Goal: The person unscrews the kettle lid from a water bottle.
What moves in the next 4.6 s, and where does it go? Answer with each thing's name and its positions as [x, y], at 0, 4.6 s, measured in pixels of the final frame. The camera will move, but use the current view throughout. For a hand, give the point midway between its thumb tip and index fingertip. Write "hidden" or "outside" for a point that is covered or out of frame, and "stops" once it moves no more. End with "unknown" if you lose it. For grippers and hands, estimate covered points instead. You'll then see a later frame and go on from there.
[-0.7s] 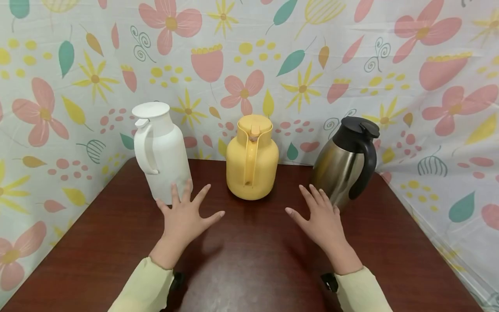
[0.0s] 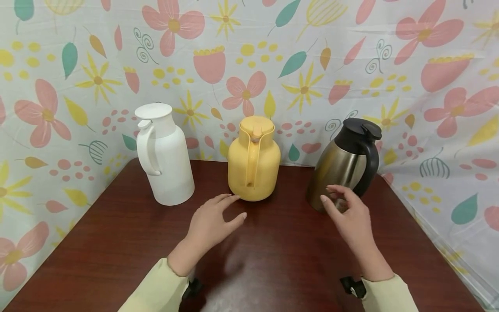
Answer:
stainless steel kettle with black handle: [343, 169] [336, 187]
black kettle lid with lever: [362, 127] [354, 143]
left hand: [249, 207] [323, 180]
right hand: [333, 192] [366, 182]

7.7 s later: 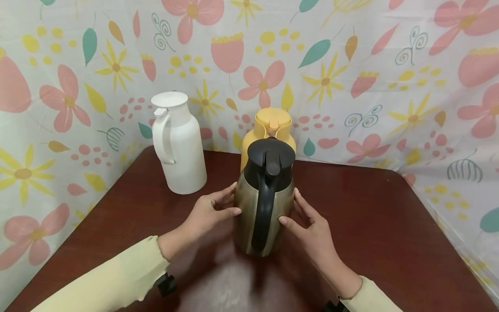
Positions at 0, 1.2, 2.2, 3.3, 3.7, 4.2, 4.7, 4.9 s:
left hand: [246, 198] [247, 194] [276, 154] [278, 155] [279, 155] [278, 156] [283, 160] [286, 161]
right hand: [295, 203] [262, 220] [264, 224] stops

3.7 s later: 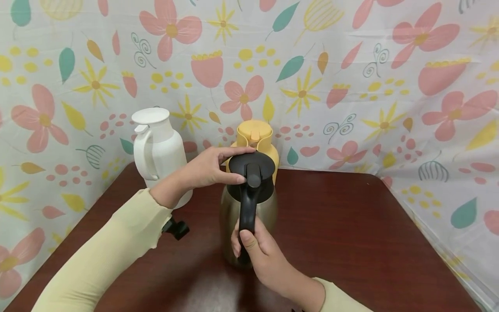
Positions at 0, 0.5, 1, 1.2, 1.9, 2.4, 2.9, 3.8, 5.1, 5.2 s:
left hand: [259, 164] [258, 165] [263, 168] [266, 170] stops

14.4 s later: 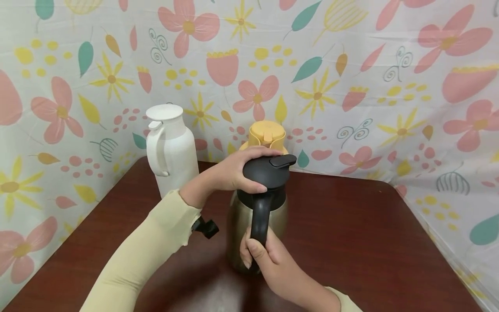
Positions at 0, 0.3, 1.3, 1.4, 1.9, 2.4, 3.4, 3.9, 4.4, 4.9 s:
left hand: [283, 171] [283, 169] [276, 160] [277, 158] [286, 171] [290, 167] [282, 169] [282, 173] [280, 163] [277, 163]
right hand: [253, 247] [253, 245] [260, 245] [261, 245] [257, 249] [264, 247] stops

